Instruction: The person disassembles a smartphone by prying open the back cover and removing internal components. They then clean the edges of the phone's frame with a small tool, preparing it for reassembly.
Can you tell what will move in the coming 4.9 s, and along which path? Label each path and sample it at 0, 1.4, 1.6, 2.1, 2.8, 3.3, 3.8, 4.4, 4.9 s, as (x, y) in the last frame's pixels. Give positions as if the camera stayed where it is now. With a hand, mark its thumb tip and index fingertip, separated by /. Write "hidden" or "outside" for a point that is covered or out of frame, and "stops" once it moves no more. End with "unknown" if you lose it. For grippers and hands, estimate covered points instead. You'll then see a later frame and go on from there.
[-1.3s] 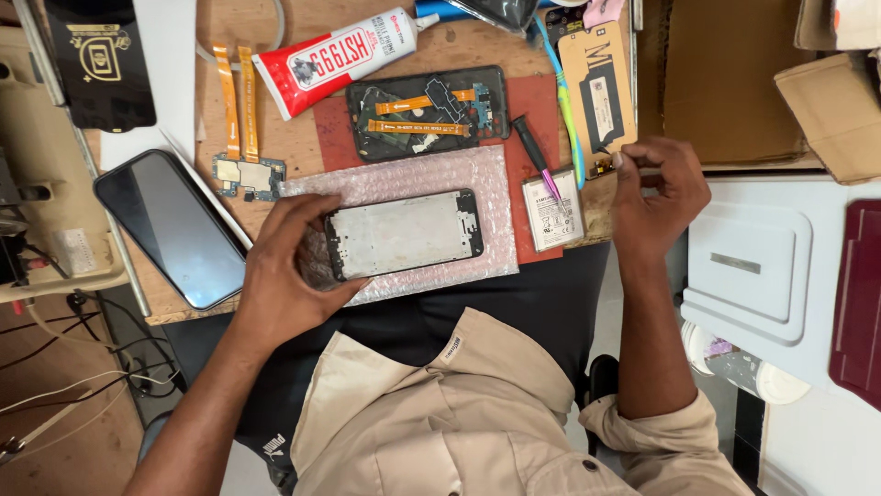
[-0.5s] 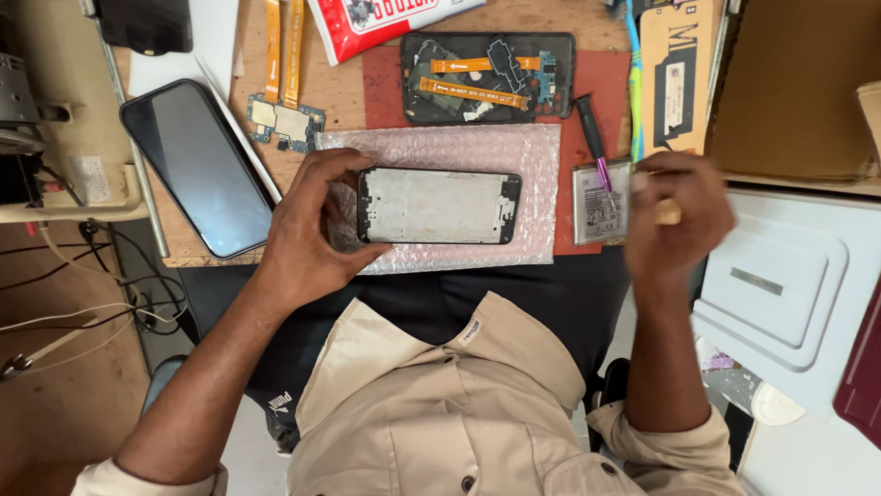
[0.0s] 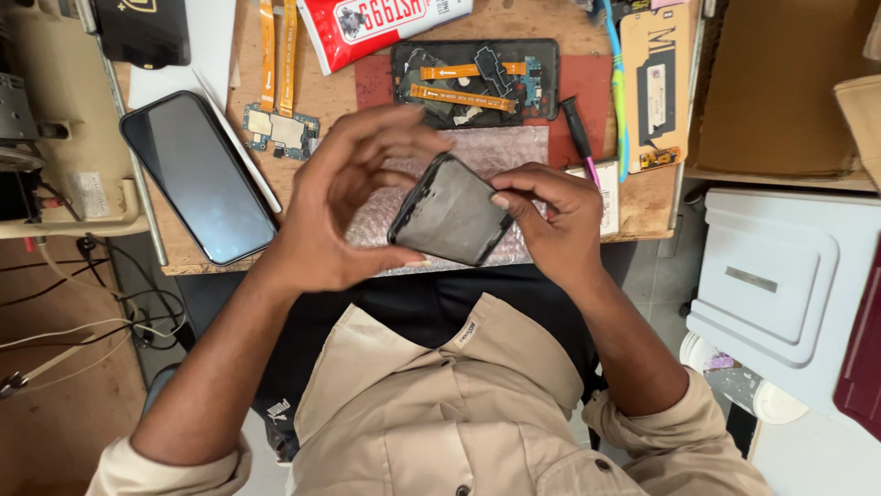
small metal scalpel blade: hidden (500, 176) (504, 170) (502, 155) (499, 133) hidden hidden hidden (496, 132)
left hand: (422, 270)/(410, 123) (379, 162)/(482, 113) (385, 170)/(485, 116) (384, 157)/(488, 118) (399, 177)/(487, 115) (408, 181)/(490, 115) (408, 181)/(497, 111) (409, 180)/(492, 111) (410, 173)/(494, 110)
right hand: (493, 194)/(495, 177) (488, 140)/(489, 127) (489, 145)/(493, 137) (585, 123)/(576, 132) (497, 152)/(499, 142) (508, 153)/(510, 141) (660, 96)/(661, 114) (496, 153)/(490, 128) (503, 146)/(503, 138)

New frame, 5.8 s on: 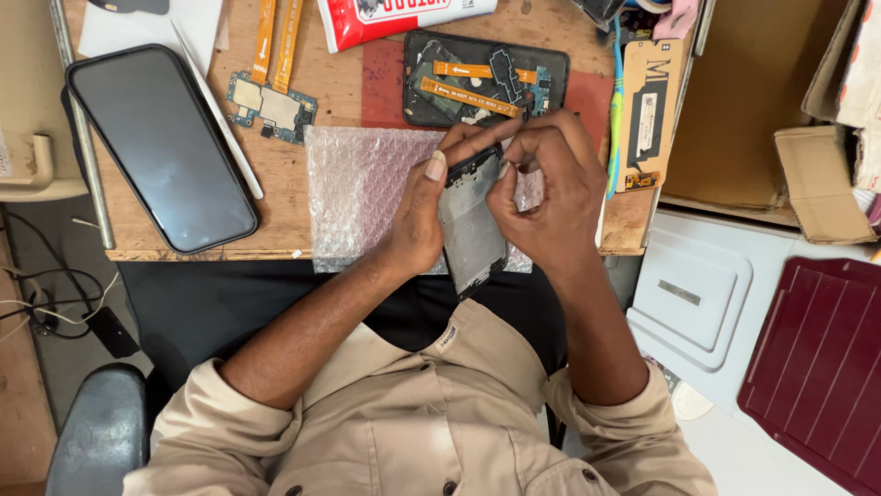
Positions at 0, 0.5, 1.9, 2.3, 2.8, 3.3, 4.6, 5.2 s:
small metal scalpel blade: (505, 167) (527, 210) hidden hidden hidden hidden hidden (494, 189)
left hand: (435, 157)/(509, 129) (431, 147)/(506, 123) (417, 142)/(501, 122) (426, 139)/(510, 122) (428, 144)/(499, 123) (432, 142)/(508, 124) (430, 140)/(500, 108) (430, 139)/(501, 109)
right hand: (511, 163)/(516, 153) (529, 199)/(535, 188) (491, 141)/(491, 137) (495, 140)/(500, 144) (504, 137)/(507, 144) (502, 156)/(508, 151) (487, 146)/(487, 137) (499, 180)/(504, 169)

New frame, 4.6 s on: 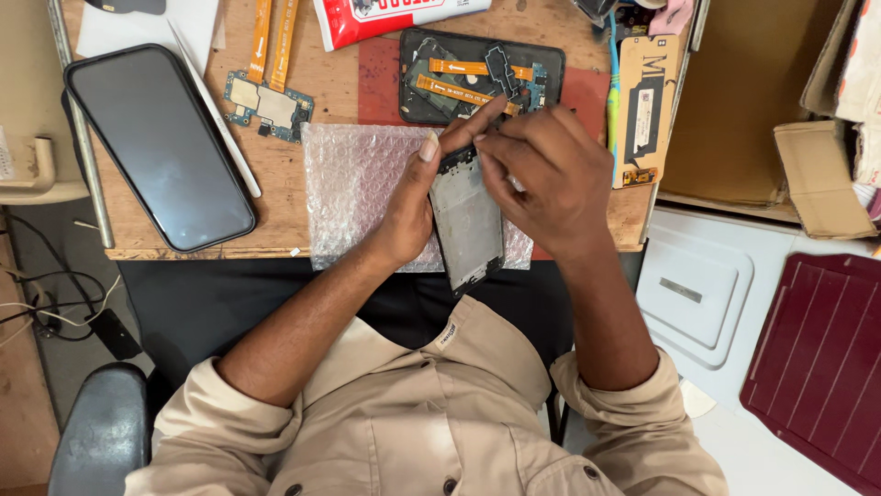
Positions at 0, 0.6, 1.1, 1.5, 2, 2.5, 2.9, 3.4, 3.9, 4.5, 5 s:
left hand: (428, 137)/(499, 106) (428, 137)/(500, 106) (431, 136)/(501, 105) (435, 140)/(501, 111) (432, 138)/(499, 110) (432, 139)/(495, 114) (406, 134)/(500, 117) stops
right hand: (486, 144)/(486, 134) (499, 178)/(503, 166) (523, 141)/(531, 117) (478, 148)/(478, 129) (477, 146)/(476, 126) (495, 144)/(495, 118) (483, 139)/(484, 138) (488, 132)/(496, 138) (465, 166)/(470, 157) (460, 160)/(463, 155) (455, 170)/(458, 163)

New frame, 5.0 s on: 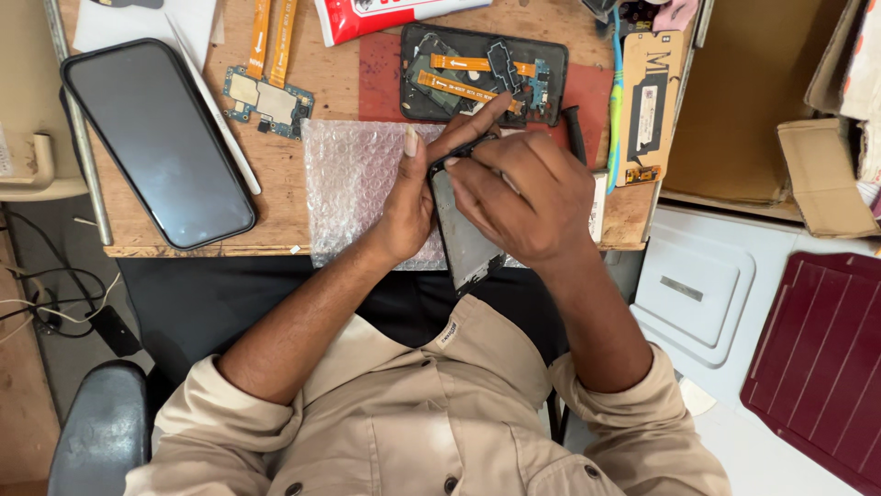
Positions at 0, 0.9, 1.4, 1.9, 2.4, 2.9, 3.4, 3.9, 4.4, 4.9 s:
left hand: (407, 134)/(501, 109) (398, 131)/(484, 114) (402, 141)/(501, 112) (386, 133)/(497, 107) (390, 138)/(492, 106) (402, 145)/(497, 108) stops
right hand: (455, 169)/(459, 161) (450, 168)/(450, 152) (455, 172)/(460, 166) (518, 199)/(531, 182) (444, 170)/(438, 150) (454, 182)/(439, 163) (448, 169)/(449, 159) (466, 177)/(466, 171) (505, 225)/(501, 211) (514, 280)/(508, 264)

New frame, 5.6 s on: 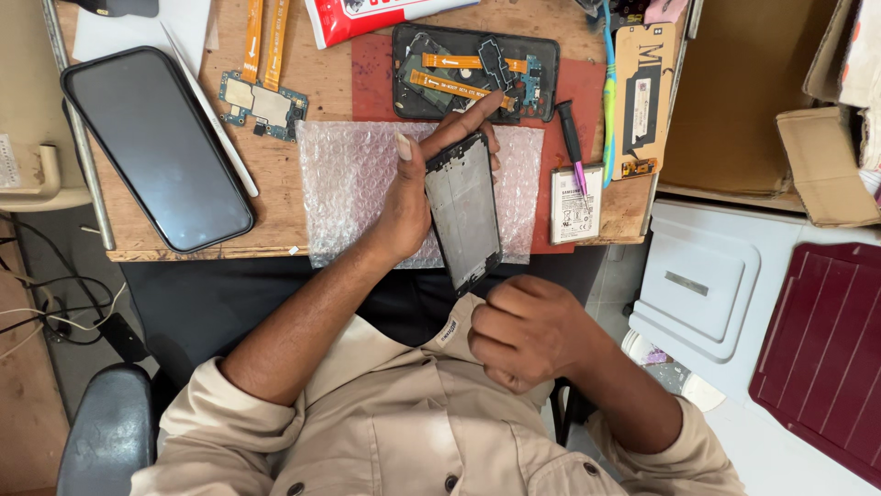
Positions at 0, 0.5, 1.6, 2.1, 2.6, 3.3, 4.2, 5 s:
black phone frame with silver plate: (464, 212) (463, 212) (447, 222) (457, 224) (458, 229) (457, 229) (459, 224) (456, 220)
left hand: (399, 142)/(497, 99) (393, 135)/(496, 96) (346, 96)/(493, 107) (389, 127)/(489, 112) (402, 137)/(501, 113) (405, 137)/(502, 113) (405, 137)/(503, 117) (379, 116)/(504, 114)
right hand: (487, 351)/(488, 337) (494, 395)/(494, 379) (774, 191)/(757, 210) (449, 156)/(446, 132) (457, 158)/(454, 144) (462, 153)/(462, 147) (479, 180)/(482, 171) (685, 113)/(680, 137)

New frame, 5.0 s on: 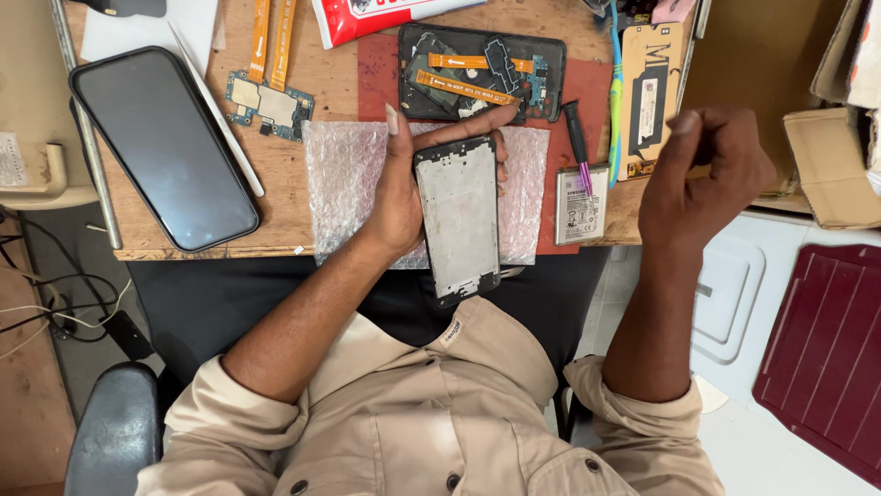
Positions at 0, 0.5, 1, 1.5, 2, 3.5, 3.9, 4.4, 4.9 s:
black phone frame with silver plate: (458, 219) (458, 216) (438, 212) (451, 246) (490, 265) (425, 204) (424, 196) (428, 186) (430, 187)
small metal scalpel blade: hidden hidden (573, 223) (526, 179) (526, 179) (559, 182) (376, 224) (344, 246) (342, 258)
left hand: (382, 115)/(507, 113) (373, 107)/(504, 106) (296, 120)/(441, 77) (267, 253)/(424, 130) (296, 291)/(442, 139) (410, 121)/(487, 113) (412, 127)/(486, 121) (416, 128)/(494, 124) (416, 129)/(494, 125)
right hand: (689, 112)/(684, 136) (509, 294)/(511, 254) (545, 200)/(542, 182) (554, 259)/(554, 230) (612, 250)/(599, 231) (547, 187)/(561, 161) (391, 223)/(388, 213) (382, 236)/(370, 237) (373, 248)/(370, 246)

